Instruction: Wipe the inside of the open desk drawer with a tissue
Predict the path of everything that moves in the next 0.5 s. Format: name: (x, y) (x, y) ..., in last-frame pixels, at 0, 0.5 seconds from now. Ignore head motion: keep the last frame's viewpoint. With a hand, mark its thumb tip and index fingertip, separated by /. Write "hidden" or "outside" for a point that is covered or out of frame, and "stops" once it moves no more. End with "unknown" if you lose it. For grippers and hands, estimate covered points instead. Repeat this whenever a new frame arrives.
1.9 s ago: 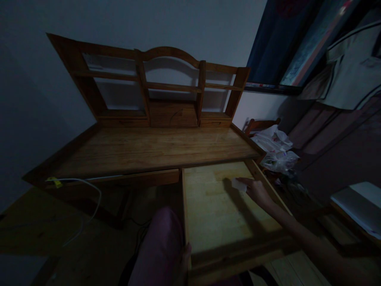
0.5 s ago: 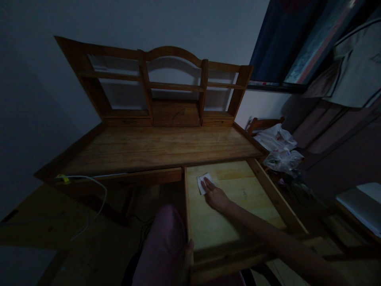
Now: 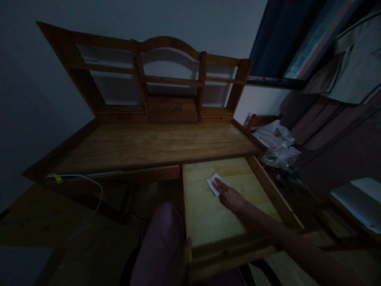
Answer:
white tissue: (216, 184) (222, 177)
right hand: (223, 196)/(213, 183) (228, 187)/(222, 175)

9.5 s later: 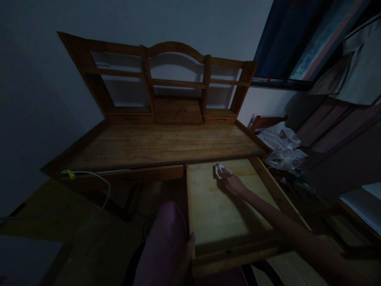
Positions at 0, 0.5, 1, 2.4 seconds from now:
white tissue: (222, 171) (221, 175) (222, 184) (222, 175)
left hand: (192, 240)/(198, 236) (194, 238)/(203, 243) (193, 236)/(200, 238) unknown
right hand: (225, 181)/(218, 171) (225, 185)/(218, 176) (227, 195)/(219, 184) (224, 185)/(218, 175)

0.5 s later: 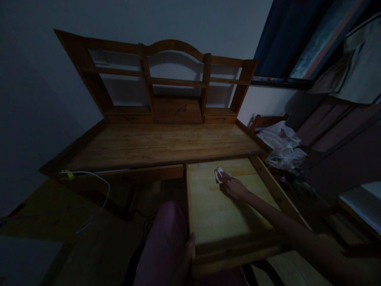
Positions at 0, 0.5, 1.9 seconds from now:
white tissue: (221, 175) (222, 183) (222, 174)
right hand: (225, 185)/(218, 175) (227, 195)/(219, 183) (224, 184)/(219, 174)

